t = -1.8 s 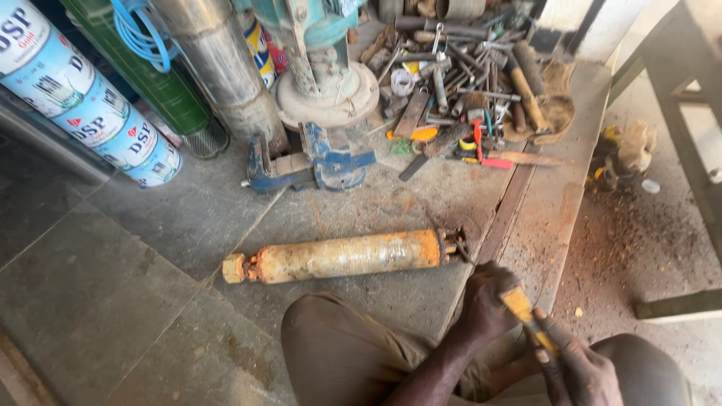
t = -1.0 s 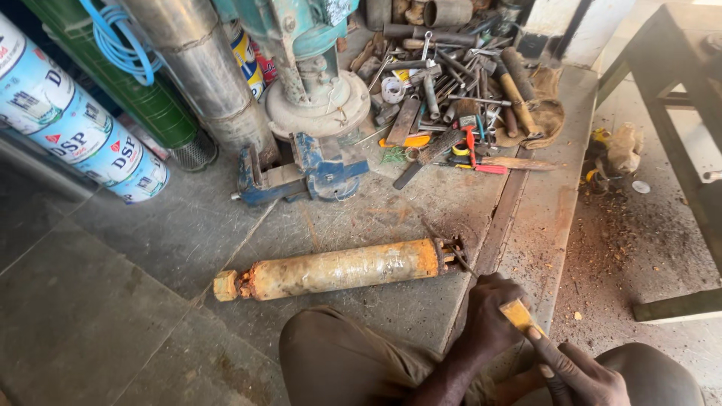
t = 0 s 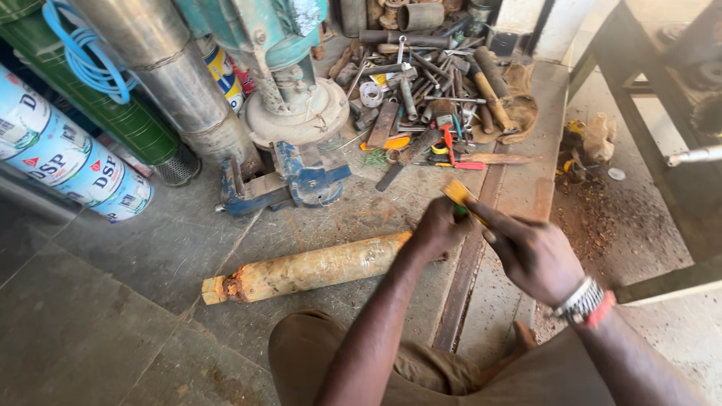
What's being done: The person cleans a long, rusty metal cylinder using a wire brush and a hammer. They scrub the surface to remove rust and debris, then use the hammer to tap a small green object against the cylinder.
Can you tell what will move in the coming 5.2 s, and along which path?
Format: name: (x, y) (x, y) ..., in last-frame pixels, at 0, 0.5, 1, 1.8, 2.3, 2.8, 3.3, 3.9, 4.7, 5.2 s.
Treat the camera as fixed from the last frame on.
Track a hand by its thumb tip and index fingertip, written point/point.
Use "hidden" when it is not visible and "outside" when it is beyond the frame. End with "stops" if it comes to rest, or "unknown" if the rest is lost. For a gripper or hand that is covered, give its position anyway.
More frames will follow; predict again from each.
green-handled screwdriver: (458, 212) (460, 203) (454, 223) (429, 278) (458, 315) (464, 295) (463, 240) (452, 237) (416, 230) (455, 300)
yellow flat chisel: (470, 204) (496, 186) (487, 217) (493, 246) (499, 269) (480, 329) (484, 241) (473, 238) (495, 260) (492, 273)
left hand: (476, 218)/(472, 218) (476, 213)/(468, 210) (473, 227)/(462, 229) (457, 272)/(442, 281) (476, 328)/(469, 323) (494, 301)/(477, 302) (488, 239)/(479, 238) (471, 233)/(467, 230) (444, 227)/(428, 234) (472, 299)/(472, 301)
right hand: (489, 235)/(475, 197) (505, 218)/(495, 182) (505, 247)/(492, 207) (495, 266)/(491, 252) (506, 295)/(504, 270) (509, 352)/(480, 335) (511, 282)/(493, 249) (505, 286)/(490, 250) (501, 284)/(504, 258) (496, 293)/(496, 276)

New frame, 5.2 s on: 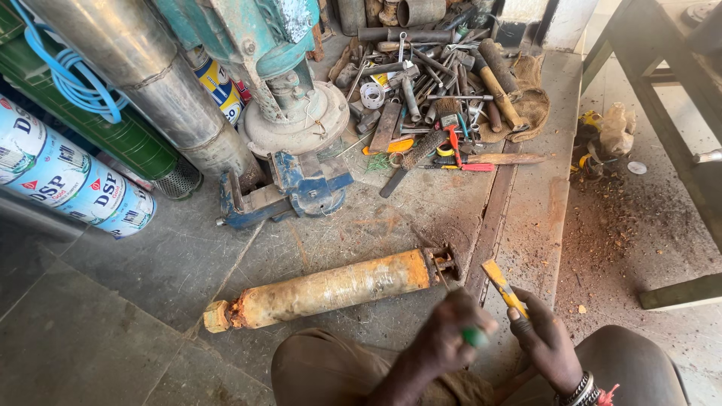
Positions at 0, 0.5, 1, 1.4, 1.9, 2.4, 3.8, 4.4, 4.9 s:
long rusty metal cylinder: (331, 290) (331, 290) (331, 290) (333, 278) (340, 275) (346, 272) (330, 274) stops
green-handled screwdriver: (466, 324) (384, 293) (412, 295) (374, 276) (399, 260) (385, 272) (444, 245) (462, 269) (461, 271)
yellow flat chisel: (505, 290) (467, 263) (457, 232) (461, 238) (464, 243) (475, 242) (551, 238) (443, 246) (446, 252)
left hand: (484, 324)/(484, 325) (420, 282)/(421, 273) (434, 281)/(433, 274) (400, 266)/(411, 235) (412, 295)/(413, 261) (412, 274)/(420, 251) (459, 257)/(450, 234) (478, 286)/(483, 265) (474, 287)/(479, 270)
right hand: (510, 313)/(509, 292) (470, 286)/(473, 277) (456, 252)/(465, 232) (457, 252)/(457, 240) (465, 259)/(467, 247) (472, 258)/(473, 254) (546, 265)/(541, 257) (496, 270)/(447, 240) (492, 274)/(450, 244)

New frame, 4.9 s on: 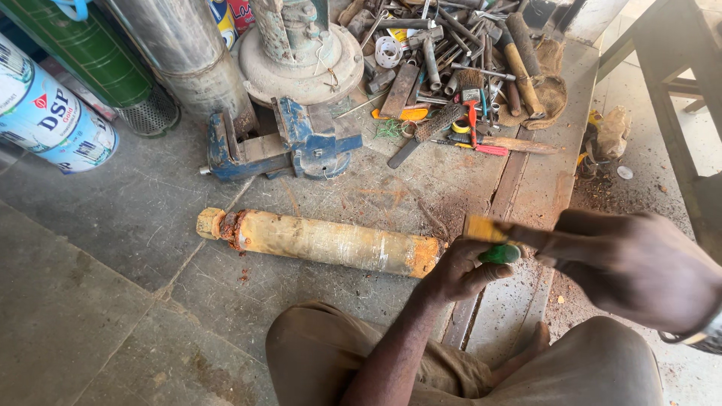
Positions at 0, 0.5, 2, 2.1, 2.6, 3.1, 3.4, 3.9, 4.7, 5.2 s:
yellow flat chisel: (502, 233) (505, 240) (524, 228) (520, 234) (511, 235) (557, 226) (524, 232) (503, 252) (535, 227) (526, 223)
right hand: (554, 263)/(511, 225) (562, 272)/(526, 238) (557, 275)/(535, 241) (557, 276)/(540, 239) (560, 276)/(529, 247) (562, 276)/(550, 239) (569, 274)/(544, 244) (547, 279)/(512, 258) (579, 282)/(558, 235) (570, 274)/(549, 237)

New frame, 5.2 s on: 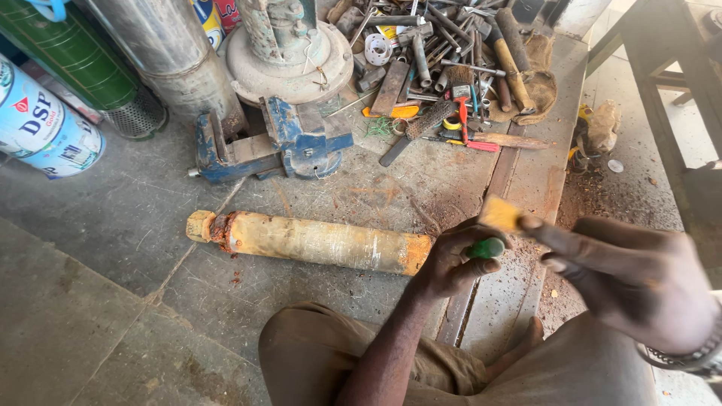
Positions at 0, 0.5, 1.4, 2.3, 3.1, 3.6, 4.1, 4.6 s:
yellow flat chisel: (514, 220) (512, 217) (509, 224) (494, 257) (568, 239) (520, 223) (498, 242) (504, 255)
right hand: (559, 269)/(537, 233) (549, 260)/(530, 223) (544, 266)/(528, 233) (528, 289)/(508, 270) (557, 277)/(548, 249) (544, 275)/(525, 233) (534, 284)/(515, 256) (541, 285)/(522, 258)

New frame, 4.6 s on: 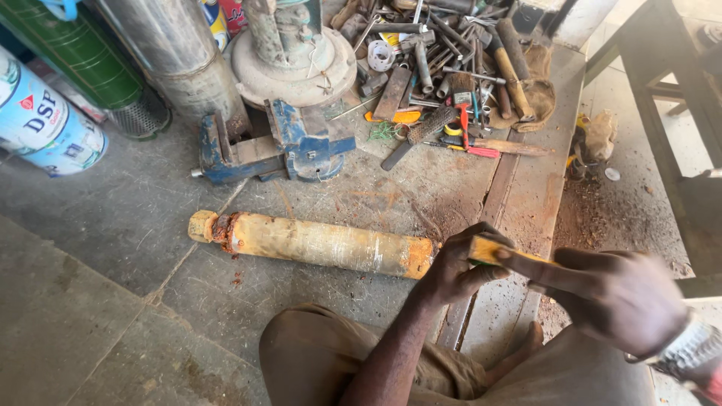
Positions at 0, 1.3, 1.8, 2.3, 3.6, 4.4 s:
long rusty metal cylinder: (328, 246) (328, 246) (328, 246) (328, 246) (338, 245) (346, 245)
green-handled screwdriver: (478, 261) (495, 254) (487, 253) (486, 248) (386, 270) (386, 278)
yellow flat chisel: (508, 257) (505, 273) (518, 233) (567, 231) (466, 262) (469, 255)
left hand: (512, 270)/(512, 253) (512, 275)/(513, 253) (512, 270)/(512, 249) (512, 271)/(511, 254) (420, 264)/(429, 241) (423, 274)/(428, 242)
right hand: (544, 287)/(526, 260) (552, 303)/(516, 276) (555, 285)/(544, 257) (570, 274)/(566, 227) (451, 280)/(463, 266) (455, 273)/(468, 256)

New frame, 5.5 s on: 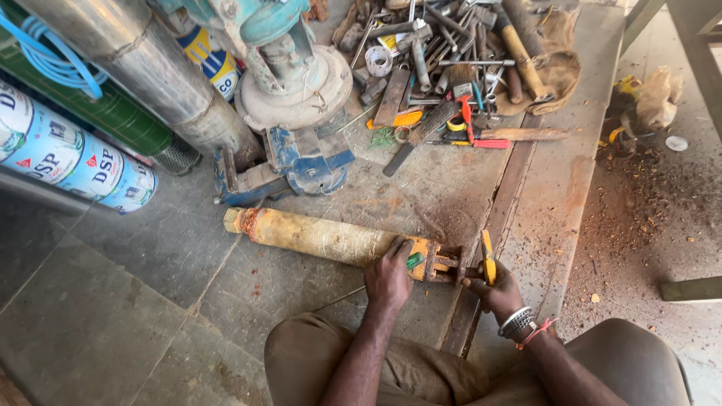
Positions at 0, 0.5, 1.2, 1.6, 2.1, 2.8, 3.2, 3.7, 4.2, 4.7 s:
long rusty metal cylinder: (344, 244) (340, 246) (339, 239) (343, 235) (348, 249) (346, 255) (344, 258) (345, 246) (343, 247) (324, 279)
green-handled screwdriver: (378, 281) (379, 265) (361, 268) (369, 259) (363, 249) (383, 254) (360, 283) (374, 274) (372, 273) (383, 232)
yellow flat chisel: (489, 257) (482, 265) (482, 250) (489, 240) (480, 257) (498, 251) (512, 267) (510, 249) (506, 253) (532, 254)
left hand: (396, 263)/(405, 240) (415, 242)/(405, 225) (397, 259)/(382, 229) (388, 251)/(392, 220) (402, 280)/(388, 249) (405, 273)/(394, 249) (401, 281)/(395, 252) (399, 263)/(394, 231) (410, 263)/(397, 233) (388, 235)/(405, 221)
right hand: (467, 282)/(475, 272) (463, 287)/(472, 277) (469, 266)/(481, 262) (473, 251)/(478, 258) (470, 268)/(478, 268) (487, 259)/(486, 263) (489, 271)/(491, 273) (493, 253)/(487, 255) (484, 260)/(493, 263) (502, 262)/(510, 266)

